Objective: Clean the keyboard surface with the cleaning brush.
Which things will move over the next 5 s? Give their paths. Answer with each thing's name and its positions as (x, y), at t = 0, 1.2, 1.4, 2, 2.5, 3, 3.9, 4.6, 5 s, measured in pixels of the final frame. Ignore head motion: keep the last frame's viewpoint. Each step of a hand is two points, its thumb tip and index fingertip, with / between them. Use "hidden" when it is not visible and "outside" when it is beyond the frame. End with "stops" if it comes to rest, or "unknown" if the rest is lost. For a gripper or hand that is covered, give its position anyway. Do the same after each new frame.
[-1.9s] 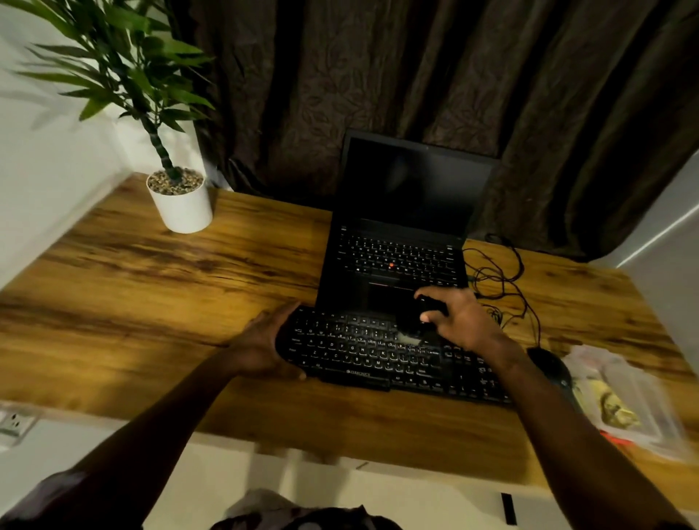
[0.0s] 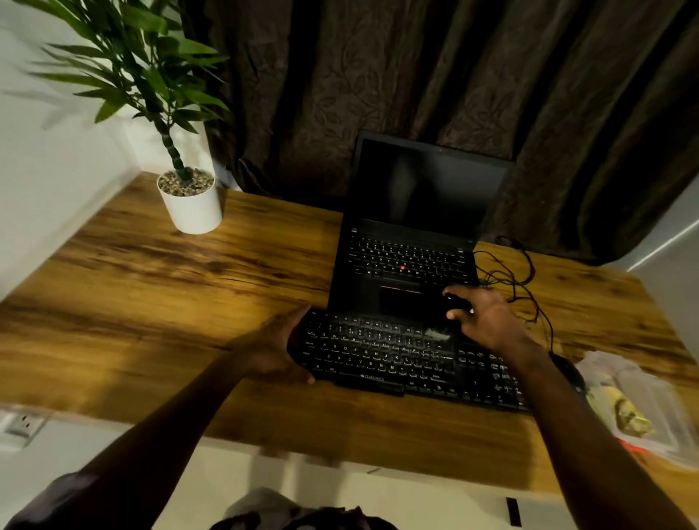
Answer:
small black cleaning brush: (442, 313) (394, 316) (397, 315) (362, 311) (327, 304) (312, 312) (304, 315) (332, 314) (329, 316)
left hand: (313, 384)/(309, 313) (305, 386)/(307, 297) (304, 386)/(306, 296) (305, 383)/(305, 294) (305, 384)/(305, 295) (303, 383)/(302, 297) (305, 384)/(301, 296) (308, 382)/(308, 299) (322, 381)/(309, 305)
right hand: (451, 314)/(443, 290) (410, 322)/(403, 296) (411, 321)/(405, 294) (371, 315)/(365, 287) (334, 308)/(327, 283) (323, 311)/(316, 286) (310, 315)/(306, 290) (345, 316)/(335, 293) (343, 318)/(335, 295)

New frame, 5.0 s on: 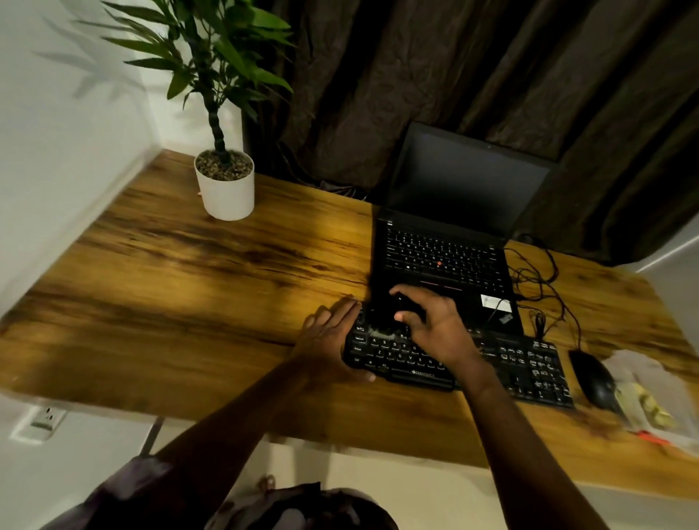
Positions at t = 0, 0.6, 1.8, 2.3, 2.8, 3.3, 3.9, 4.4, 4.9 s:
small black cleaning brush: (387, 313) (402, 317) (459, 328) (465, 326) (477, 330) (483, 333) (484, 333) (479, 330) (492, 341)
right hand: (401, 316)/(393, 292) (418, 317)/(408, 294) (474, 331)/(463, 305) (482, 327)/(472, 303) (493, 332)/(482, 307) (494, 335)/(484, 310) (494, 334)/(486, 310) (491, 332)/(482, 308) (504, 344)/(492, 320)

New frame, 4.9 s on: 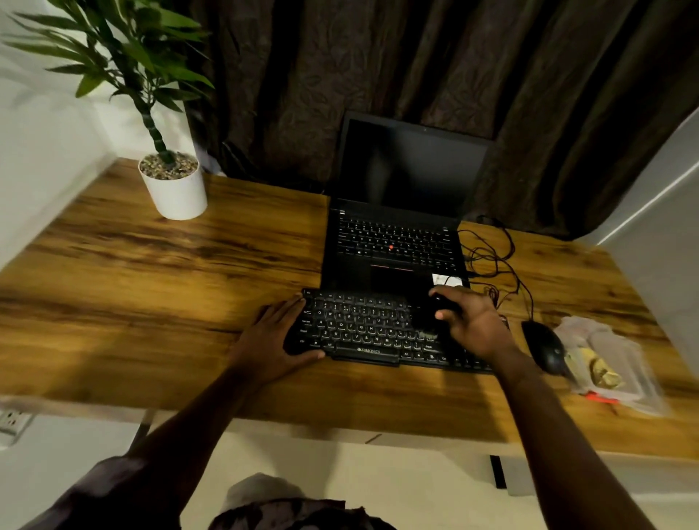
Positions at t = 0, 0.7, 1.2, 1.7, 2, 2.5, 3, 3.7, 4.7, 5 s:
small black cleaning brush: (430, 313) (419, 316) (411, 314) (414, 314) (416, 314) (392, 311) (382, 310) (368, 310) (376, 309) (349, 306)
right hand: (442, 315)/(429, 293) (434, 318)/(421, 295) (422, 315)/(411, 290) (424, 314)/(412, 291) (429, 315)/(416, 291) (403, 311)/(391, 287) (389, 310)/(378, 285) (376, 309)/(365, 283) (382, 308)/(375, 282) (354, 305)/(349, 277)

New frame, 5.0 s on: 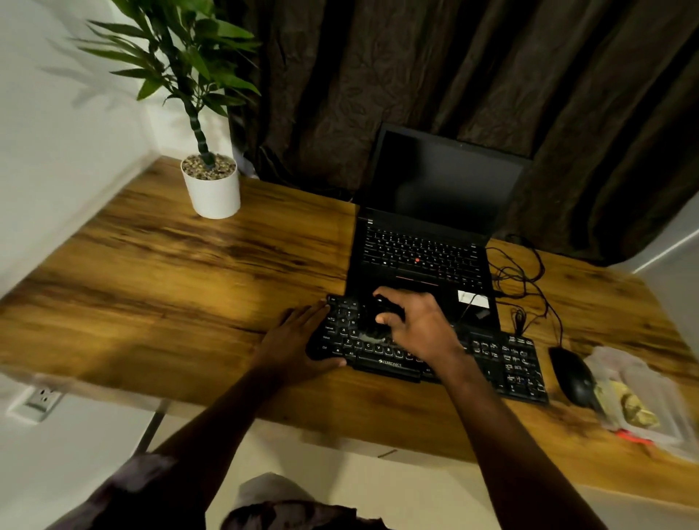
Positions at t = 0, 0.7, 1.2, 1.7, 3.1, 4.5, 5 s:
small black cleaning brush: (375, 317) (366, 315) (338, 312) (333, 311) (349, 320) (386, 328) (414, 333)
right hand: (380, 316)/(376, 287) (372, 312)/(369, 285) (341, 306)/(338, 281) (335, 307)/(332, 281) (354, 319)/(345, 295) (392, 324)/(385, 299) (420, 331)/(414, 304)

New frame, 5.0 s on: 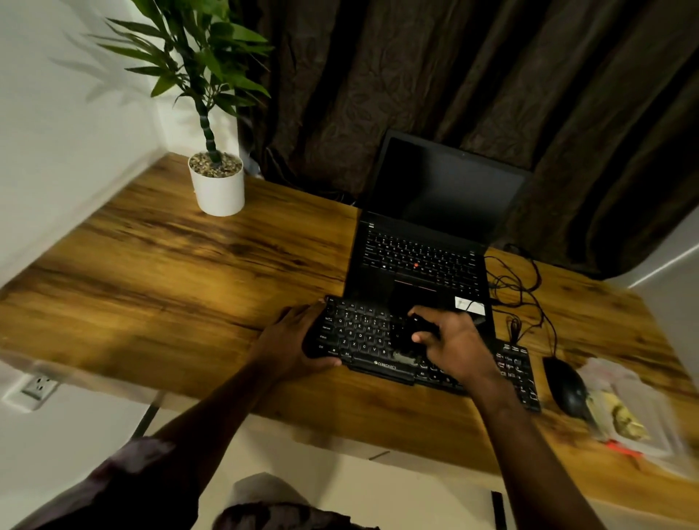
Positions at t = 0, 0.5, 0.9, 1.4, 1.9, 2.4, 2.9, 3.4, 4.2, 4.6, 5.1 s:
small black cleaning brush: (410, 335) (435, 343) (429, 343) (437, 346) (447, 350) (465, 352) (455, 338) (446, 334) (464, 350) (473, 364) (463, 364)
right hand: (416, 334)/(411, 307) (446, 345)/(436, 319) (441, 346)/(431, 321) (449, 347)/(441, 323) (457, 353)/(448, 325) (474, 354)/(468, 325) (469, 339)/(463, 314) (459, 334)/(454, 309) (480, 351)/(474, 325) (488, 368)/(482, 341) (475, 369)/(469, 340)

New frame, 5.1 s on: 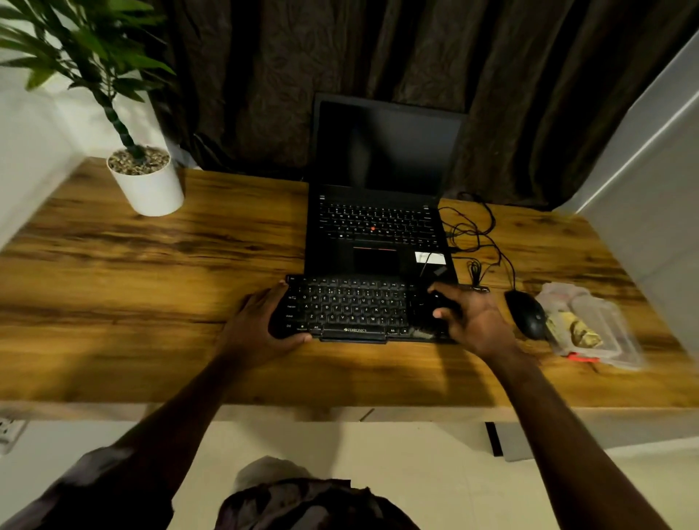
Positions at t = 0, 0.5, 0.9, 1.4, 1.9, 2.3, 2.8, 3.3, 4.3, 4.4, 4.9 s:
small black cleaning brush: (427, 313) (395, 313) (417, 313) (396, 311) (334, 311) (335, 310) (331, 310) (318, 305) (415, 301) (434, 299) (442, 279)
left hand: (308, 336)/(282, 281) (309, 335)/(282, 280) (302, 341)/(279, 297) (298, 338)/(278, 299) (296, 337)/(279, 297) (298, 338)/(279, 297) (298, 338)/(280, 297) (297, 338)/(280, 297) (389, 362)/(379, 324) (398, 362)/(389, 325) (415, 355)/(407, 321)
right hand: (439, 315)/(429, 289) (399, 313)/(388, 285) (427, 316)/(417, 286) (404, 313)/(392, 286) (342, 310)/(329, 285) (343, 310)/(329, 285) (338, 309)/(325, 284) (324, 304)/(314, 280) (424, 304)/(415, 279) (449, 302)/(440, 276) (458, 277)/(449, 253)

